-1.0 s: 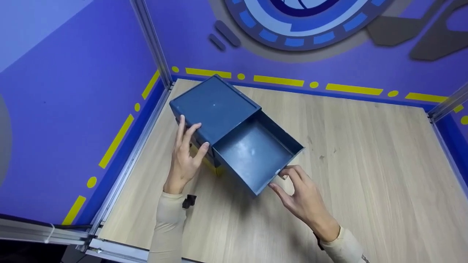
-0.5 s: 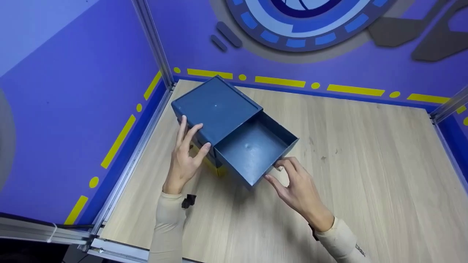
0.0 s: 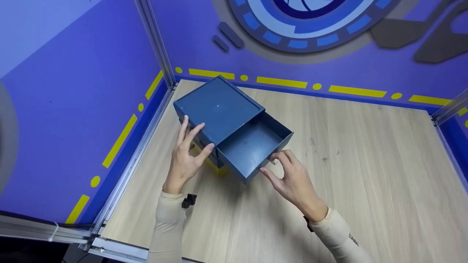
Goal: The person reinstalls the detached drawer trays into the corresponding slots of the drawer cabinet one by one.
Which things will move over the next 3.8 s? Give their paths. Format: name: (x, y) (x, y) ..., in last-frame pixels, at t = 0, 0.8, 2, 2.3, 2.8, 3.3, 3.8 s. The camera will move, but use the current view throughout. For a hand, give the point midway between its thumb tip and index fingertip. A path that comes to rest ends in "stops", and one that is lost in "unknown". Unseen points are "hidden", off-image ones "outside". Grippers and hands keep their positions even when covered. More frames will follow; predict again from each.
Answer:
blue drawer tray: (254, 145) (247, 140) (238, 138) (237, 138) (239, 137) (239, 136) (254, 142)
blue and yellow drawer cabinet: (219, 118) (219, 118) (219, 118) (219, 118) (219, 118) (219, 120) (242, 122)
left hand: (211, 138) (216, 143) (219, 144) (219, 144) (225, 133) (228, 137) (241, 137)
right hand: (268, 168) (255, 156) (243, 141) (242, 141) (258, 114) (255, 118) (276, 131)

